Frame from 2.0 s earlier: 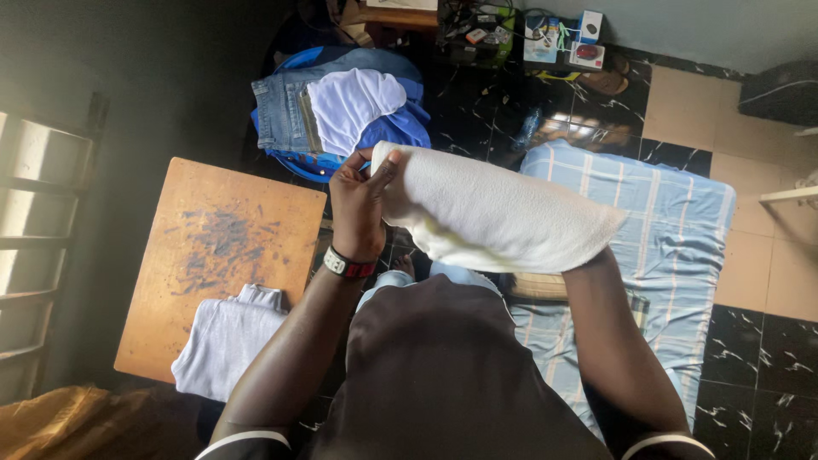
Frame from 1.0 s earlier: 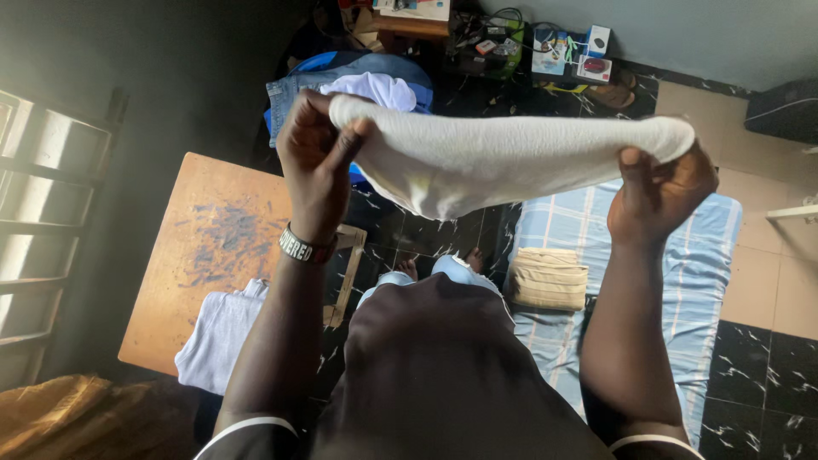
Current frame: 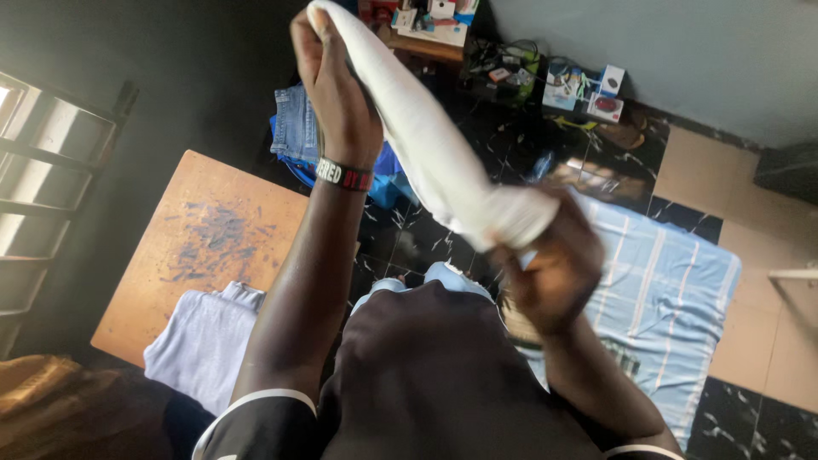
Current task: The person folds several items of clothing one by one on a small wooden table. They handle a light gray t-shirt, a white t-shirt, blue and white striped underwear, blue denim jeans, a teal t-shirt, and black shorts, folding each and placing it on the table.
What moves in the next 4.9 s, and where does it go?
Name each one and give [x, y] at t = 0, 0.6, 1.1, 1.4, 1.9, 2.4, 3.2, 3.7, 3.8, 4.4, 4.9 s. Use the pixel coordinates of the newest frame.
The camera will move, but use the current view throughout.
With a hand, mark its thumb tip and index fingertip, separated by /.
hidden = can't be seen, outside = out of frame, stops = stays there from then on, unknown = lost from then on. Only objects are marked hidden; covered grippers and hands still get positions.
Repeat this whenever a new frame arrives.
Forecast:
white garment: [435, 151] [351, 311] [380, 248] [414, 239] [337, 186] [229, 167] [248, 222] [240, 265] [240, 284] [230, 308] [224, 313]
left hand: [328, 25]/[340, 22] [483, 174]/[496, 194] [331, 100]/[360, 104] [284, 182]/[310, 181] [187, 236]/[202, 231] [58, 159]/[77, 144] outside/[16, 186] [152, 303]/[160, 302] [151, 324]/[153, 325] [181, 351]/[167, 362] [198, 325]/[165, 338]
right hand: [483, 242]/[498, 211] [420, 119]/[375, 138] [383, 223]/[371, 238] [386, 214]/[377, 232] [356, 144]/[357, 159] [300, 48]/[305, 64] [224, 166]/[221, 183] [198, 222]/[215, 236] [197, 247]/[214, 256] [186, 295]/[185, 266] [189, 322]/[159, 305]

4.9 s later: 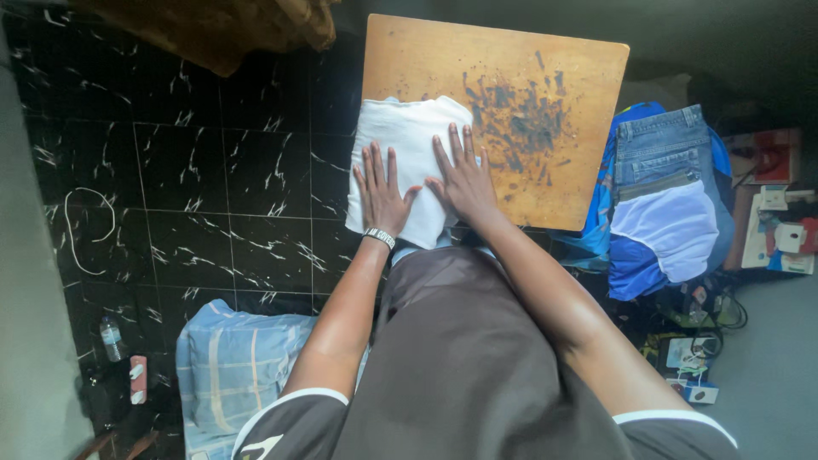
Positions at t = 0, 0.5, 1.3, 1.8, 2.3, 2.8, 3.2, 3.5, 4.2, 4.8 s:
blue and white shorts with gray waistband: [662, 238] [662, 238] [662, 238] [662, 238] [662, 238] [677, 220] [673, 226] [732, 230] [741, 233] [781, 202]
left hand: [421, 186]/[393, 150] [423, 194]/[389, 156] [422, 190]/[390, 154] [468, 204]/[453, 161] [564, 224]/[568, 212] [672, 258]/[669, 243] [649, 254]/[638, 241] [756, 232]/[747, 199] outside outside
right hand: [426, 182]/[435, 138] [425, 178]/[429, 138] [432, 226]/[426, 167] [532, 223]/[550, 199] [682, 265]/[684, 262] [734, 196]/[772, 182] [722, 212]/[731, 206] outside outside outside

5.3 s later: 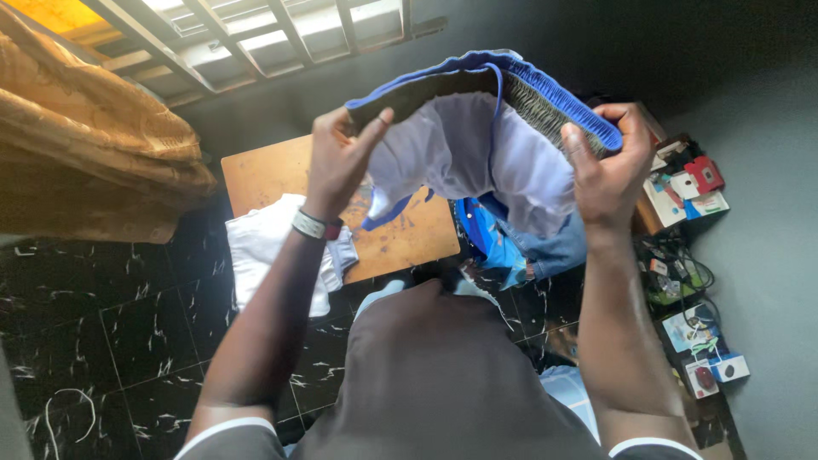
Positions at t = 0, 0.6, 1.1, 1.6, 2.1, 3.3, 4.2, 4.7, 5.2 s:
blue and white shorts with gray waistband: [473, 141] [472, 170] [500, 190] [472, 223] [467, 187] [292, 224] [286, 258] [265, 243] [265, 243]
left hand: [390, 117]/[392, 116] [441, 179]/[446, 145] [462, 139]/[464, 99] [503, 101]/[488, 59] [421, 197]/[402, 176] [224, 258]/[245, 240] [239, 228]/[229, 223] [237, 256]/[226, 240] [266, 267]/[239, 250]
right hand: [570, 125]/[587, 124] [506, 203]/[516, 155] [564, 194]/[541, 152] [479, 224]/[448, 200] [435, 219]/[412, 195] [287, 203]/[284, 205] [321, 292]/[319, 280] [253, 281]/[240, 252] [263, 285]/[247, 247]

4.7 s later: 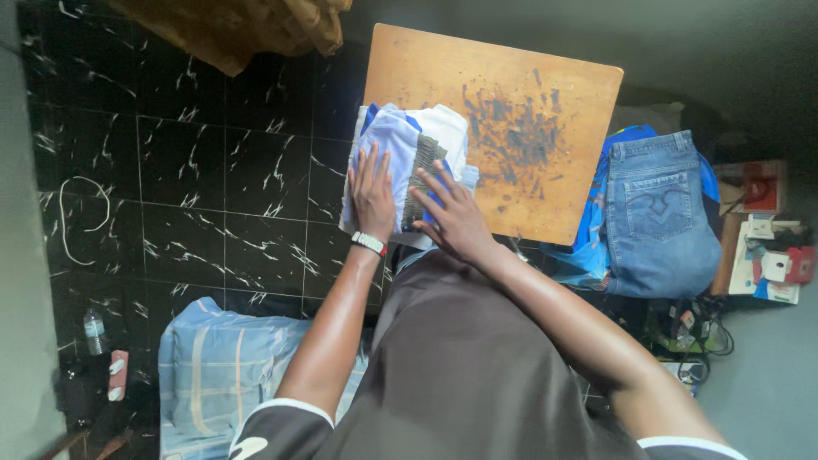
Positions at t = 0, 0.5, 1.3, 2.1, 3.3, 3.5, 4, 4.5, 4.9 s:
blue denim jeans: [660, 217] [660, 217] [660, 217] [660, 217] [660, 218] [669, 230] [723, 276] [687, 357] [654, 344]
left hand: [393, 175]/[389, 150] [409, 196]/[391, 165] [428, 208]/[414, 174] [696, 254]/[688, 236] [710, 259]/[699, 243] [709, 260]/[700, 243] [708, 283]/[701, 264] [743, 325]/[726, 319] [740, 402]/[743, 389]
right hand: [416, 224]/[416, 185] [410, 221]/[410, 172] [550, 233]/[559, 219] [734, 228]/[735, 226] [758, 250]/[772, 241] [770, 256]/[773, 245] [810, 338]/outside outside [750, 459]/[787, 449]

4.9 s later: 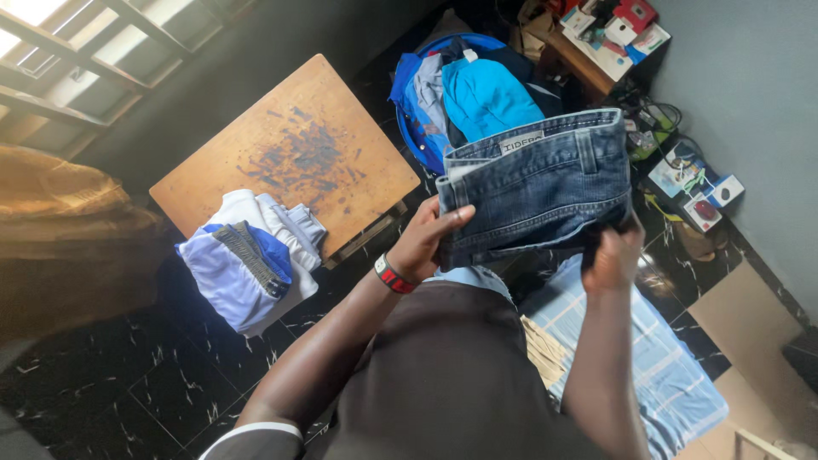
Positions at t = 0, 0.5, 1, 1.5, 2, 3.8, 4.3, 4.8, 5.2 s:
blue denim jeans: [537, 192] [492, 177] [529, 156] [571, 151] [578, 175] [605, 116] [648, 124] [528, 157] [498, 235]
left hand: [468, 211]/[482, 196] [557, 277]/[559, 210] [554, 224]/[545, 204] [498, 168]/[484, 168] [470, 130]/[450, 143] [741, 95]/[755, 22] unknown
right hand: [595, 222]/[615, 187] [549, 250]/[566, 206] [657, 211]/[634, 233] [806, 165]/[782, 149] outside/[803, 263] [634, 244]/[659, 198] [665, 200]/[648, 170] [589, 244]/[571, 225] [623, 219]/[600, 203]

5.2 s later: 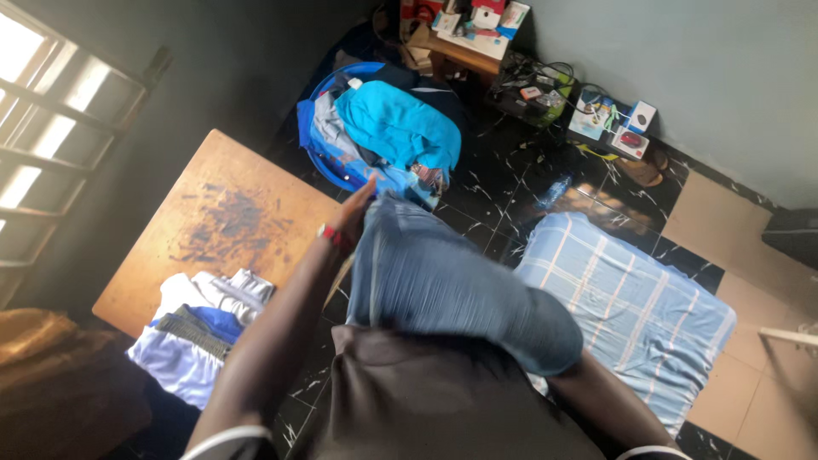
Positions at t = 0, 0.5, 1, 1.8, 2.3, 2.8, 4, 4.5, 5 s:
blue denim jeans: [454, 287] [501, 258] [458, 236] [502, 231] [415, 279] [460, 449] [520, 290] [491, 303] [528, 273]
left hand: [378, 179]/[402, 194] [403, 253]/[415, 253] [417, 219]/[416, 205] [397, 164]/[395, 163] [496, 153]/[515, 156] [680, 439]/[682, 454] [449, 263]/[450, 264] [484, 300]/[441, 297] [521, 176]/[489, 208]
right hand: [508, 274]/[489, 262] [515, 236]/[488, 229] [581, 255]/[572, 234] [602, 261]/[610, 248] [594, 417]/[581, 362] [561, 328]/[530, 314] [544, 281]/[512, 265] [613, 267]/[590, 261] [517, 231]/[487, 219]

